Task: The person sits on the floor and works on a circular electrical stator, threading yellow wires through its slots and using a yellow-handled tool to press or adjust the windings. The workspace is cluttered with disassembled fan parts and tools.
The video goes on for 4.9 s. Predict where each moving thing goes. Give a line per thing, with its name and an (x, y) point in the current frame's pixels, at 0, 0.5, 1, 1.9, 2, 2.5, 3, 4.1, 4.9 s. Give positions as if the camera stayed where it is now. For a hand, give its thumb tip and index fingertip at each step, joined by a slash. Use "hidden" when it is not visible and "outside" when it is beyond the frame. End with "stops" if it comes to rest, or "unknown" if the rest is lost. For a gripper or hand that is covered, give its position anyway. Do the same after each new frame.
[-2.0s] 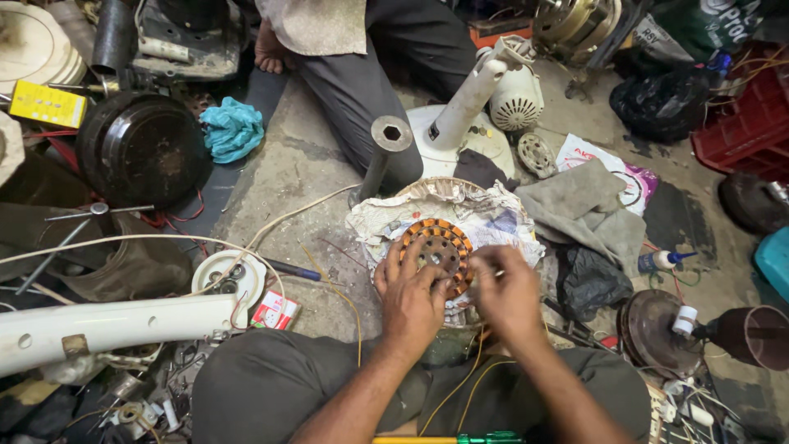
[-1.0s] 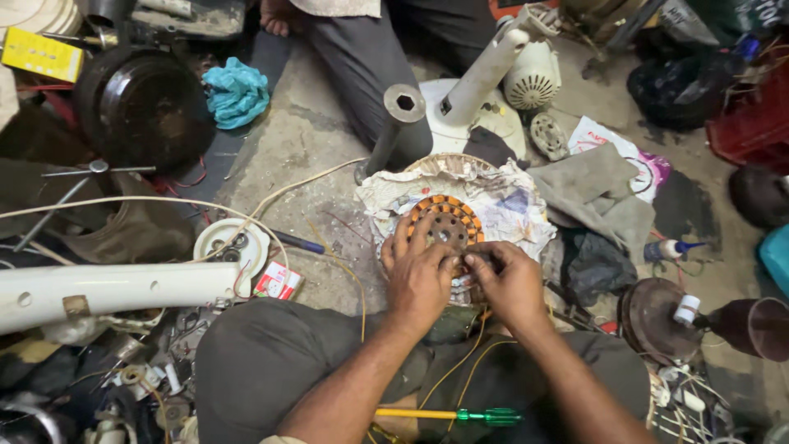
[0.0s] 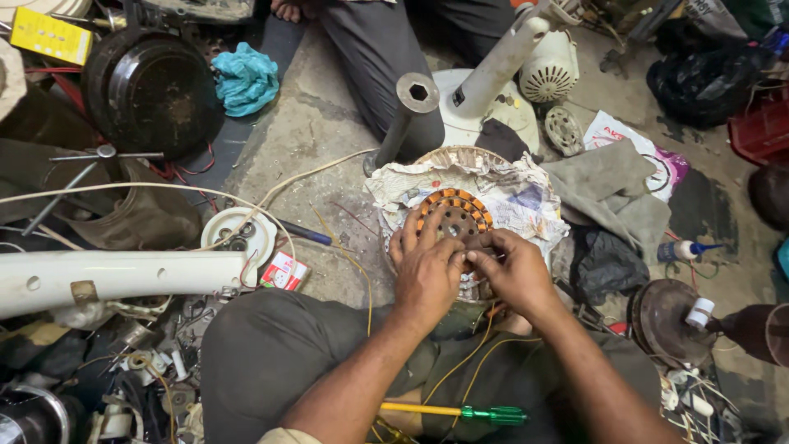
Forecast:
left hand: (463, 257)/(460, 248) (464, 257)/(461, 253) (465, 259)/(458, 252) (462, 263)/(458, 254) (461, 262)/(459, 252) (460, 260)/(457, 252) (456, 261)/(452, 251) (455, 245)/(448, 238) (480, 284)/(485, 264)
right hand: (472, 254)/(470, 245) (475, 254)/(475, 240) (500, 254)/(503, 246) (470, 259)/(475, 248) (476, 256)/(479, 248) (511, 257)/(500, 243) (464, 251)/(456, 239) (551, 198)/(547, 187) (522, 296)/(511, 287)

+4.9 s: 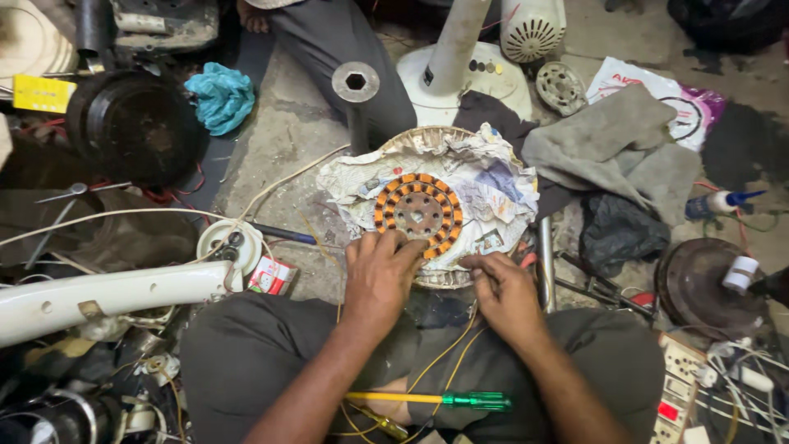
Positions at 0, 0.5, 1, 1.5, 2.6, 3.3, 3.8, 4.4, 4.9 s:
left hand: (421, 264)/(423, 243) (408, 273)/(416, 253) (406, 270)/(406, 254) (401, 269)/(401, 249) (381, 247)/(380, 236) (363, 244)/(366, 220) (357, 253)/(366, 222) (379, 256)/(373, 243) (364, 238)/(361, 233)
right hand: (476, 271)/(465, 263) (476, 272)/(462, 264) (423, 275)/(424, 252) (420, 256)/(426, 250) (417, 262)/(415, 246) (417, 250)/(425, 246) (405, 261)/(408, 251) (438, 260)/(439, 254) (411, 274)/(417, 248)

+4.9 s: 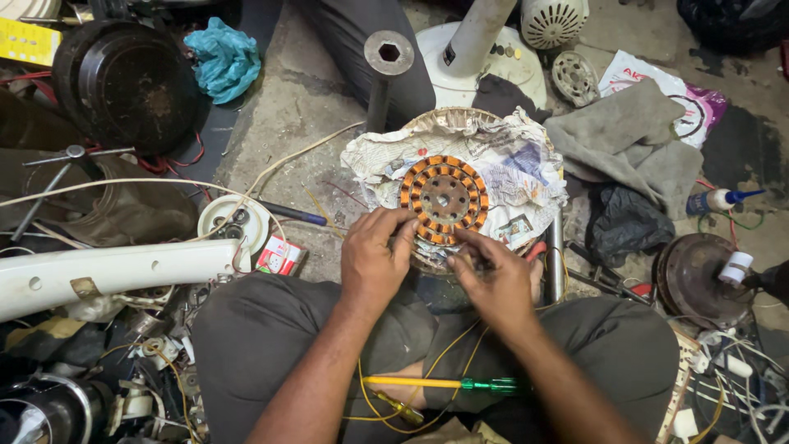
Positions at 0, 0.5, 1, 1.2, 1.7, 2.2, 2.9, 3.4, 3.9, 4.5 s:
left hand: (414, 224)/(411, 218) (401, 219)/(405, 208) (398, 225)/(405, 209) (398, 223)/(404, 209) (397, 225)/(405, 210) (452, 250)/(452, 242) (444, 264)/(445, 249) (421, 254)/(426, 231) stops
right hand: (452, 261)/(458, 235) (471, 233)/(474, 230) (455, 242)/(459, 239) (472, 237)/(478, 226) (480, 224)/(484, 218) (489, 242)/(490, 232) (453, 255)/(453, 242) (461, 246)/(461, 235) (462, 254)/(462, 243) (461, 243)/(461, 235)

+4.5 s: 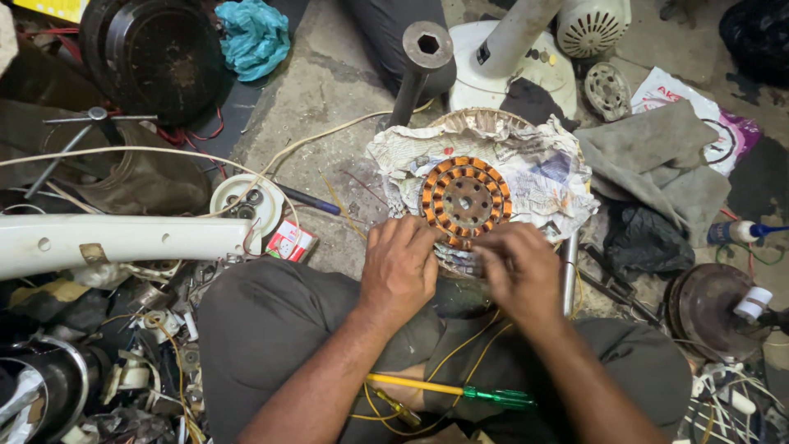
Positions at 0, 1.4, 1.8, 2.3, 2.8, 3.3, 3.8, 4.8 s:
yellow test lead wires: (462, 344) (462, 344) (462, 344) (462, 344) (345, 353) (383, 339) (274, 292) (389, 295)
left hand: (431, 255)/(438, 233) (472, 259)/(476, 237) (479, 241)/(489, 218) (364, 285)/(356, 289) (388, 424)/(378, 410) outside/(388, 422) (329, 300)/(343, 318) (438, 327)/(457, 306)
right hand: (478, 249)/(479, 241) (516, 266)/(520, 262) (527, 258)/(538, 232) (561, 237)/(562, 224) (461, 358)/(462, 316) (404, 383)/(399, 388) outside (759, 354)/(766, 345)

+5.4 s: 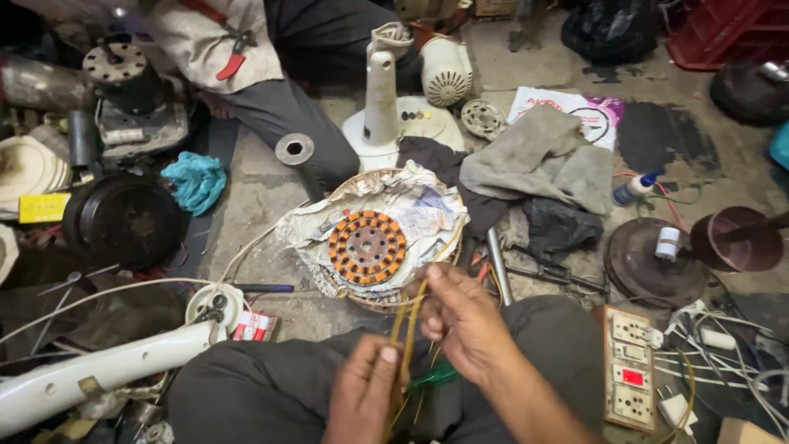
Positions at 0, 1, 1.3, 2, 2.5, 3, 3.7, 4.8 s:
yellow test lead wires: (407, 333) (296, 356) (295, 362) (348, 365) (390, 355) (435, 379) (420, 363) (423, 370)
left hand: (387, 346)/(400, 352) (284, 338)/(297, 330) (287, 337)/(298, 329) (331, 327)/(341, 327) (376, 323)/(381, 324) (324, 317)/(326, 307) (326, 310)/(324, 291) (352, 293)/(350, 281)
right hand: (439, 271)/(427, 278) (649, 326)/(656, 321) (643, 321)/(663, 318) (570, 272)/(579, 265) (389, 342)/(388, 337) (463, 239)/(465, 236) (447, 249)/(453, 254) (441, 259)/(448, 265)

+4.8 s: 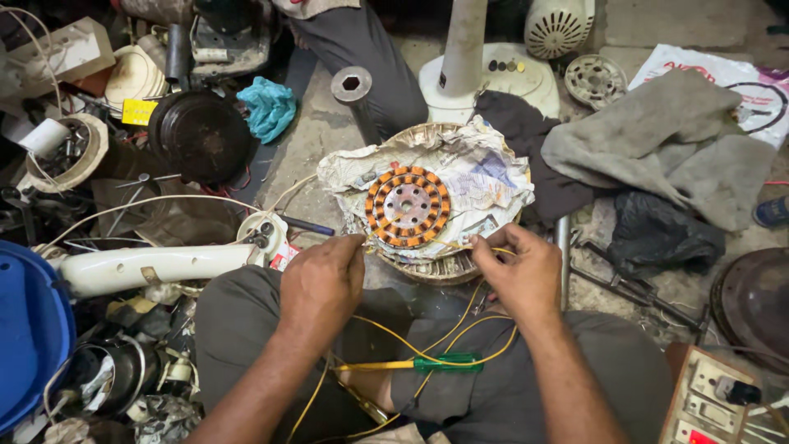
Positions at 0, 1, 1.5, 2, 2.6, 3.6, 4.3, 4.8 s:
yellow test lead wires: (425, 355) (410, 348) (410, 326) (415, 332) (411, 336) (406, 349) stops
left hand: (359, 254)/(361, 240) (335, 261)/(334, 246) (336, 280)/(335, 258) (362, 269)/(361, 249) (344, 258)/(340, 243) (348, 281)/(341, 276) (338, 270)/(336, 251) (346, 277)/(344, 266)
right hand: (473, 240)/(481, 249) (466, 239)/(472, 246) (506, 226)/(512, 232) (503, 230)/(510, 234) (489, 231)/(494, 235) (481, 239)/(484, 237) (466, 248)/(467, 246) (470, 246)/(471, 243)

